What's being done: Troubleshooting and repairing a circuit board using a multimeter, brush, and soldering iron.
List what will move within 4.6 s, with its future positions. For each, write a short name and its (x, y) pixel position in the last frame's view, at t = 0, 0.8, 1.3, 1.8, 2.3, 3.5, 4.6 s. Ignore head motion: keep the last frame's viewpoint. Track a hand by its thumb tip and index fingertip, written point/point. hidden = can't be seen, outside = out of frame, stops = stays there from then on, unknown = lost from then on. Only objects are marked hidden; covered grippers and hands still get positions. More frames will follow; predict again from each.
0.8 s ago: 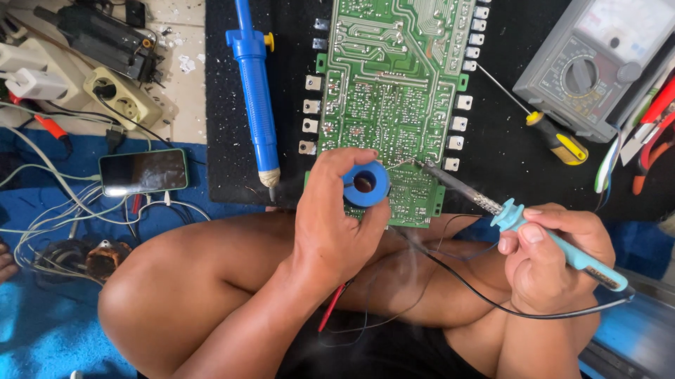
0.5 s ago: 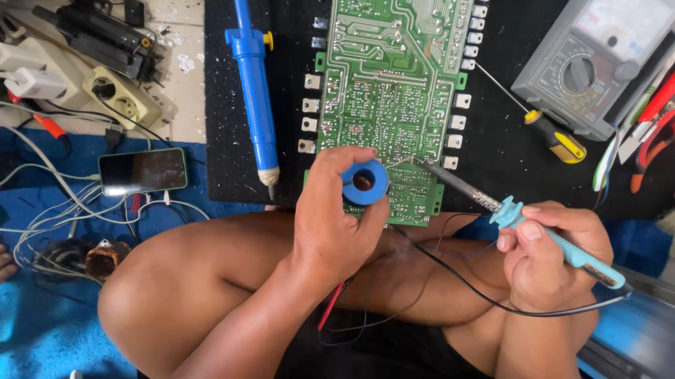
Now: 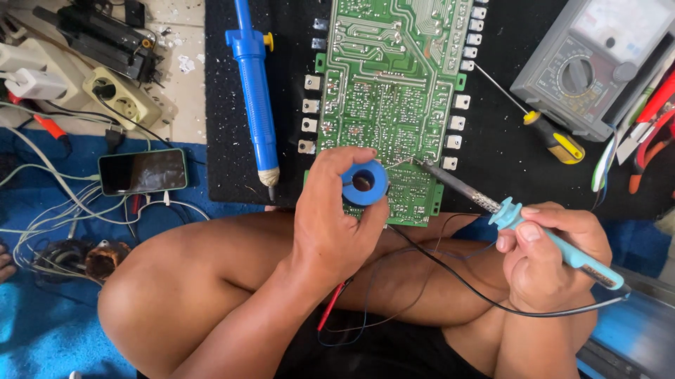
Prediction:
blue spool of solder wire: (364, 182) (364, 182) (364, 182) (364, 182) (361, 183) (397, 261) (336, 199)
light blue soldering iron: (507, 215) (513, 220) (507, 217) (505, 218) (534, 218) (511, 250) (532, 222)
left hand: (377, 194)/(367, 153) (378, 194)/(368, 152) (377, 195)/(368, 153) (377, 195)/(368, 153) (376, 195)/(361, 152) (417, 269)/(414, 226) (348, 219)/(331, 163)
right hand: (535, 230)/(540, 222) (541, 236)/(546, 228) (534, 233)/(541, 226) (533, 235)/(538, 228) (565, 238)/(575, 228) (452, 280)/(499, 266) (543, 246)/(563, 227)

